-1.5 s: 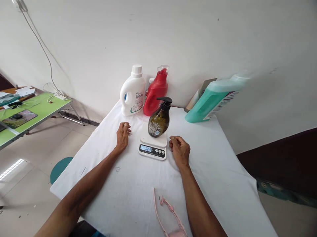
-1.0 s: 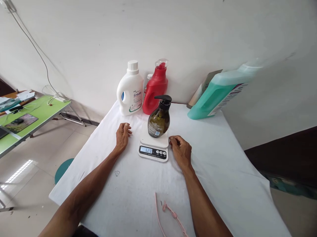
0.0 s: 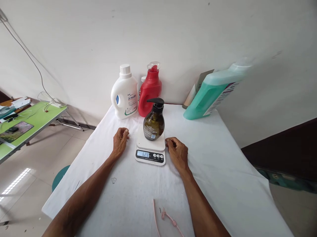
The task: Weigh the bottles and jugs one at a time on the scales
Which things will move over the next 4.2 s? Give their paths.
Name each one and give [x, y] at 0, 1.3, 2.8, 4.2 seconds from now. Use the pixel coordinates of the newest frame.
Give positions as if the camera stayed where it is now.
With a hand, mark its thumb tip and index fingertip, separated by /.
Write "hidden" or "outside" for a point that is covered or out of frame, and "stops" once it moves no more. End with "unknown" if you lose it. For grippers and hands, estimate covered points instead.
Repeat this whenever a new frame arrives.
dark green pump bottle: [154, 123] [165, 106] [182, 97] [182, 97]
red detergent jug: [150, 92] [150, 92] [152, 95] [158, 118]
left hand: [127, 129]/[128, 132] [180, 114]/[164, 103] [152, 91]/[146, 99] [146, 116]/[135, 124]

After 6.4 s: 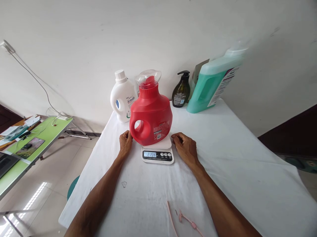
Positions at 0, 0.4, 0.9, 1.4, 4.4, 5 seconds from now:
red detergent jug: [151, 115] [151, 115] [151, 115] [152, 121] [211, 100] [211, 100]
white detergent jug: [122, 98] [122, 98] [122, 98] [122, 98] [120, 96] [154, 114]
left hand: [133, 131]/[129, 139] [133, 132]/[129, 139] [119, 122]/[129, 126] [141, 115]/[133, 127] [117, 93]/[113, 98] [145, 109]/[139, 114]
right hand: [174, 137]/[171, 139] [174, 137]/[171, 139] [174, 136]/[171, 140] [191, 158]/[188, 166] [187, 159]/[186, 162] [185, 161]/[183, 162]

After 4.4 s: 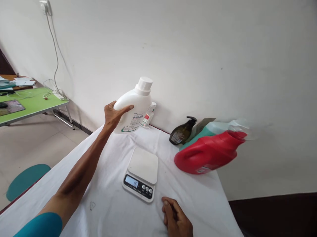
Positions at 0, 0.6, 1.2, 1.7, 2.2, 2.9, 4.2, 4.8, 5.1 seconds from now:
white detergent jug: [133, 109] [158, 145] [156, 145] [157, 145] [157, 145] [157, 145] [157, 145] [160, 142] [164, 141]
left hand: [134, 107]/[126, 108] [156, 139]/[145, 138] [150, 138]/[141, 140] [117, 145]/[119, 153] [121, 144]/[121, 154] [126, 149]/[121, 156] [123, 136]/[124, 139] [153, 137]/[137, 143] [154, 133]/[137, 141]
right hand: [166, 201]/[163, 202] [165, 204]/[160, 202] [163, 204]/[160, 202] [170, 178]/[169, 179] [163, 176]/[160, 178] [164, 176]/[161, 179] [164, 176]/[160, 177] [161, 202]/[157, 200] [162, 201]/[157, 199]

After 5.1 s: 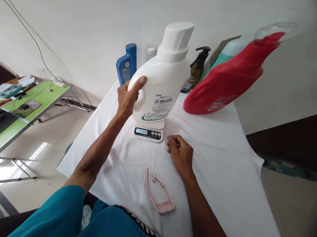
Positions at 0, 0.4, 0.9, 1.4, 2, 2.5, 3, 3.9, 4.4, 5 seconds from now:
white detergent jug: [159, 83] [209, 74] [253, 91] [242, 93] [233, 96] stops
small clear bottle with white cap: [151, 55] [151, 55] [151, 55] [151, 55] [149, 64] [148, 68] [153, 94] [153, 102] stops
left hand: [144, 75]/[132, 93] [186, 59]/[161, 86] [239, 73]/[198, 97] [225, 80]/[202, 92] [158, 74]/[146, 68] [155, 77]/[146, 73] [160, 107]/[153, 96] [125, 98]/[128, 100] [125, 100]/[130, 106] [126, 100]/[131, 105]
right hand: [169, 138]/[167, 139] [169, 139]/[166, 142] [171, 142]/[167, 144] [170, 141]/[166, 142] [170, 140]/[166, 142] [171, 139]/[165, 141] [170, 140]/[166, 140] [169, 139]/[165, 139] [172, 128]/[169, 129] [171, 129]/[169, 130]

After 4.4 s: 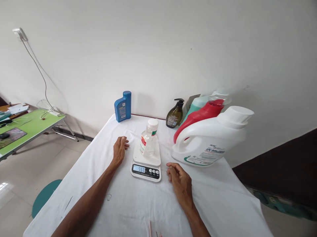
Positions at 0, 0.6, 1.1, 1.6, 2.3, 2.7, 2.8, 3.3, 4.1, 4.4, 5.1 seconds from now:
small clear bottle with white cap: [149, 138] [149, 138] [149, 138] [149, 138] [149, 138] [149, 138] [149, 138] [153, 125] [176, 123] stops
left hand: [123, 136]/[127, 140] [124, 135]/[128, 140] [124, 139]/[126, 143] [126, 142]/[127, 146] [130, 143]/[129, 146] [138, 142]/[131, 131] [151, 151]/[139, 128] [161, 136]/[151, 127] [177, 133]/[170, 119] [127, 105]/[116, 99] [123, 112]/[117, 109]

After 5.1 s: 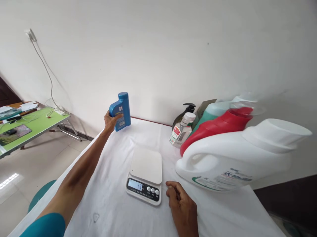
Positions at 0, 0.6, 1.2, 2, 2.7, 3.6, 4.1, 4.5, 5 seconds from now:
blue motor oil bottle: [120, 113] [149, 149] [152, 148] stops
left hand: [123, 114]/[117, 111] [148, 159]/[141, 142] [124, 139]/[131, 141] [124, 147]/[124, 153] [126, 151]/[125, 154] stops

